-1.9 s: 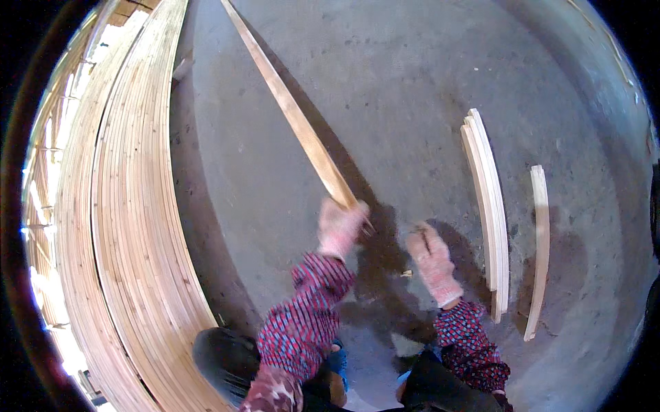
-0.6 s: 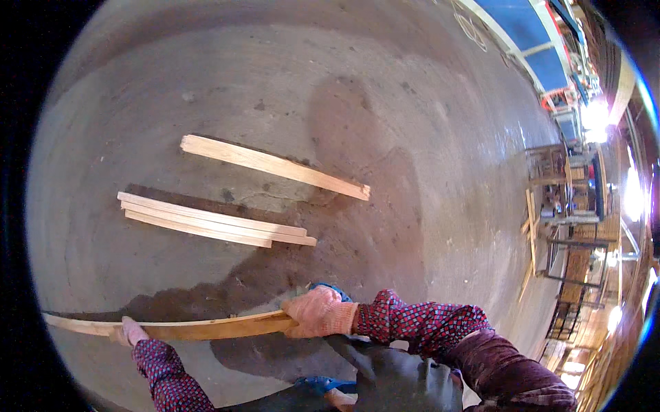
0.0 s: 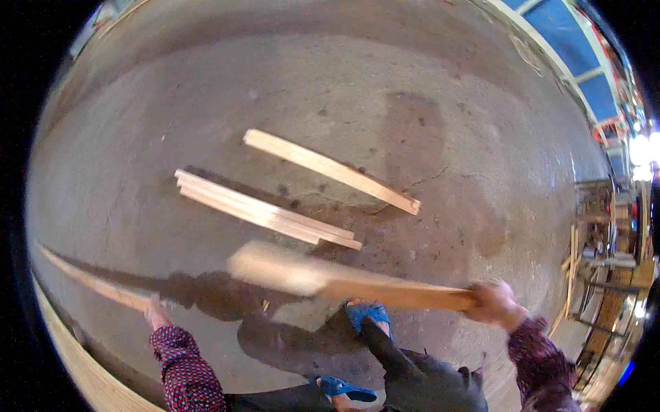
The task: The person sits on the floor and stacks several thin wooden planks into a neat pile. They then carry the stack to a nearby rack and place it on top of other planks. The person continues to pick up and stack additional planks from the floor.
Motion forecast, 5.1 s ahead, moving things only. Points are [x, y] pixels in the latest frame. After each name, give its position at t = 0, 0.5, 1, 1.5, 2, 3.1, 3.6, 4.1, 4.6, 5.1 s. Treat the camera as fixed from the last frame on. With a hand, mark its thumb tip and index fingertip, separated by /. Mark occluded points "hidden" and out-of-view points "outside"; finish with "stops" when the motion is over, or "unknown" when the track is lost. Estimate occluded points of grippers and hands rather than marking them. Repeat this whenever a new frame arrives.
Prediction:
long wooden plank: [98, 284] [147, 287] [177, 283] [175, 287] [163, 280] [159, 271] [170, 266] [167, 264] [146, 254] [168, 260]
short brownish plank piece: hidden hidden hidden hidden [325, 280] [305, 279] [299, 281] [308, 280] [328, 266] [253, 201]
short pale plank piece: hidden hidden hidden hidden hidden hidden hidden hidden [324, 255] [248, 194]
left hand: [156, 290]/[158, 296] [270, 281]/[266, 288] [197, 277]/[172, 286] [208, 274]/[192, 285] [211, 278]/[196, 288] [196, 262]/[175, 266] [193, 261]/[172, 267] [199, 254]/[192, 265] [185, 252]/[179, 259] [253, 263]/[245, 264]
right hand: [466, 314]/[469, 304] [468, 264]/[470, 250] [351, 307]/[362, 292] [348, 321]/[360, 299] [381, 288]/[387, 272] [362, 297]/[366, 280] [347, 299]/[352, 278] [355, 283]/[365, 263] [373, 286]/[382, 269] [296, 230]/[293, 205]

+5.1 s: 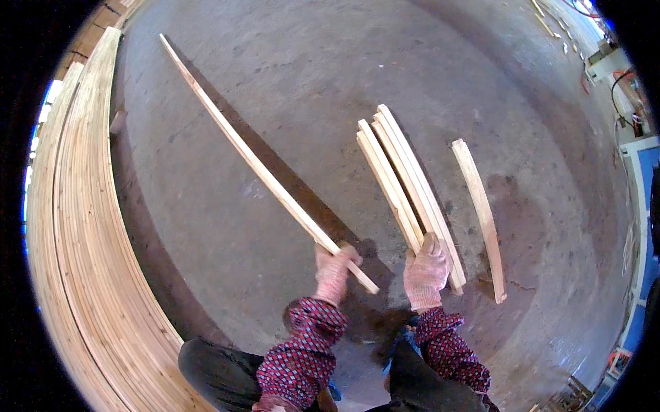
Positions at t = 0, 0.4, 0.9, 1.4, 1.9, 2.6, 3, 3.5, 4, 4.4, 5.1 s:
long wooden plank: [258, 167] [267, 169] [266, 179] [269, 176] [242, 148] [240, 156] [240, 156] [240, 156] [268, 160] [284, 178] [293, 166]
stack of short wooden planks: [421, 191] [421, 191] [421, 191] [421, 191] [421, 191] [421, 191] [412, 183] stops
short brownish plank piece: [389, 191] [385, 213] [385, 213] [385, 213] [385, 213] [385, 213] [387, 191] hidden hidden hidden hidden
short pale plank piece: hidden hidden hidden hidden [362, 271] [456, 190] [413, 182] hidden hidden hidden hidden
left hand: [352, 250]/[337, 241] [388, 285]/[376, 283] [291, 185]/[259, 177] [291, 182]/[267, 173] [289, 180]/[263, 170] [359, 228]/[330, 208] [409, 215]/[394, 209] [369, 216]/[348, 201] [358, 250]/[337, 247] [313, 187]/[281, 181] [316, 178]/[292, 170]
right hand: [411, 255]/[431, 234] [384, 307]/[397, 287] [406, 337]/[407, 337] [403, 343]/[413, 334] [411, 317]/[419, 303] [473, 265]/[480, 261] [440, 227]/[443, 220] [449, 225]/[461, 211] [364, 274]/[369, 260] [392, 309]/[405, 302] [394, 299]/[409, 291]

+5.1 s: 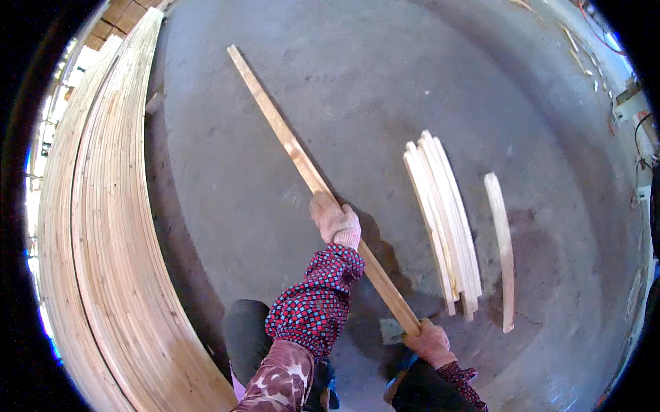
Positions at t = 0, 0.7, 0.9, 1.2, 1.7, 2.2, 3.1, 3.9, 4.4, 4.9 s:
long wooden plank: [318, 187] [298, 145] [296, 151] [321, 176] [323, 182] [324, 186] [313, 200] [338, 177] [335, 185] [336, 166]
short splintered plank piece: hidden [400, 291] [431, 287] [404, 249] [411, 245] [407, 246] [407, 241] [386, 247] [387, 267] [391, 244]
left hand: [341, 201]/[317, 190] [342, 199]/[303, 186] [348, 211]/[326, 202] [361, 241]/[359, 237] [360, 243]/[357, 239] [356, 241]/[355, 238] [342, 238]/[356, 220] [359, 239]/[354, 245] [346, 187]/[318, 177] [345, 163]/[332, 165]
right hand: [404, 336]/[420, 329] [425, 349]/[440, 336] [432, 347]/[448, 335] [420, 306]/[432, 294] [418, 306]/[431, 289] [416, 306]/[427, 289] [412, 310]/[423, 292] [399, 302]/[413, 278] [407, 317]/[419, 302] [415, 301]/[419, 295]

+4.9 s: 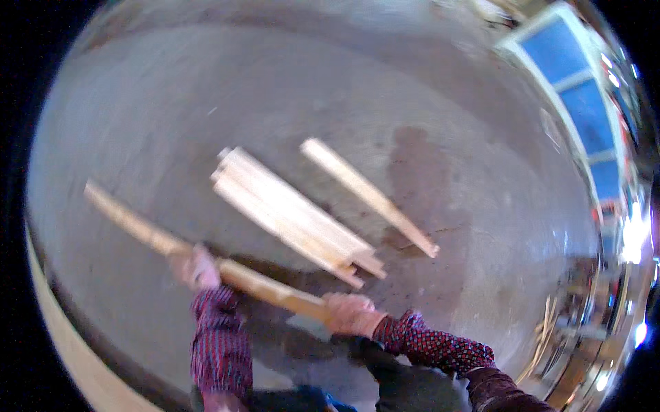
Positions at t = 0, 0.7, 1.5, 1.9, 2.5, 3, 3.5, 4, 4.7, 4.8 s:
long wooden plank: [191, 257] [115, 264] [230, 286] [238, 293] [237, 296] [245, 300] [250, 298] [244, 294] [230, 323] [226, 326]
short splintered plank piece: [276, 291] [333, 316] hidden hidden hidden hidden hidden hidden hidden hidden
left hand: [197, 248]/[191, 255] [163, 275]/[154, 272] [304, 317]/[290, 315] [208, 270]/[182, 279] [207, 268]/[188, 276] [218, 280]/[191, 288] [212, 275]/[187, 284] [230, 294]/[211, 293] [189, 293]/[171, 302] [184, 294]/[167, 302]
right hand: [333, 322]/[333, 313] [388, 360]/[387, 350] [340, 336]/[331, 308] [351, 338]/[349, 318] [364, 340]/[361, 325] [367, 340]/[367, 328] [362, 340]/[363, 327] [375, 346]/[376, 343] [350, 358]/[351, 343] [345, 362]/[346, 348]

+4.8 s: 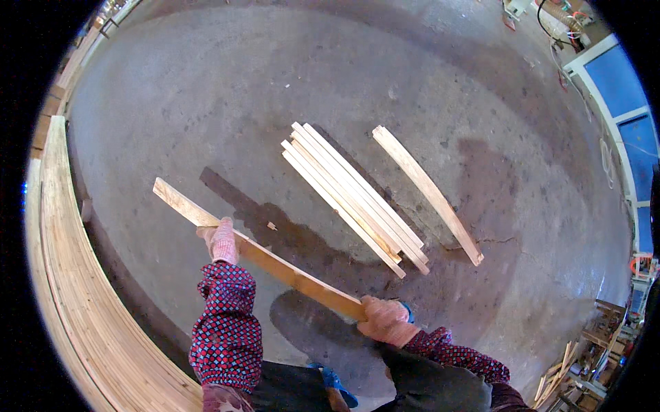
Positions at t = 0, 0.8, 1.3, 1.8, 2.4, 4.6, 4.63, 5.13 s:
long wooden plank: [258, 254] [229, 194] [222, 190] [298, 222] [318, 213] hidden hidden hidden
stack of short wooden planks: [354, 197] [354, 197] [354, 197] [354, 197] [354, 197] [345, 183] [346, 184] [362, 232]
short flat plank piece: hidden [323, 264] [352, 258] [512, 249] hidden hidden hidden hidden
left hand: [228, 218]/[208, 223] [242, 196]/[241, 196] [246, 204]/[246, 201] [322, 243]/[316, 237] [339, 234]/[331, 226] [372, 215]/[333, 213] [371, 215]/[334, 213] [366, 229]/[327, 232]
right hand: [361, 321]/[367, 308] [378, 309]/[382, 293] [392, 315]/[400, 295] [496, 312]/[498, 310] [448, 232]/[463, 210] [366, 186]/[380, 184] [366, 187]/[380, 186] [367, 210]/[388, 218]

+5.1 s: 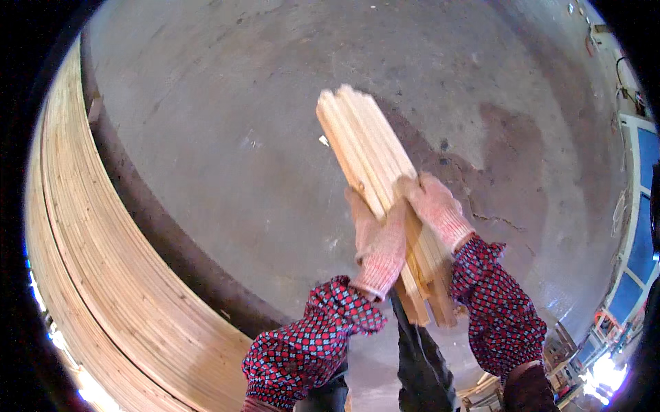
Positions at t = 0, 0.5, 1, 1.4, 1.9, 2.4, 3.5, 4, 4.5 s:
stack of short wooden planks: [386, 196] [397, 347] outside hidden hidden hidden [587, 391] [581, 395] [579, 388]
left hand: [397, 206]/[352, 193] [370, 318]/[379, 316] outside unknown
right hand: [400, 183]/[415, 189] [388, 319]/[391, 315] outside/[449, 408] unknown

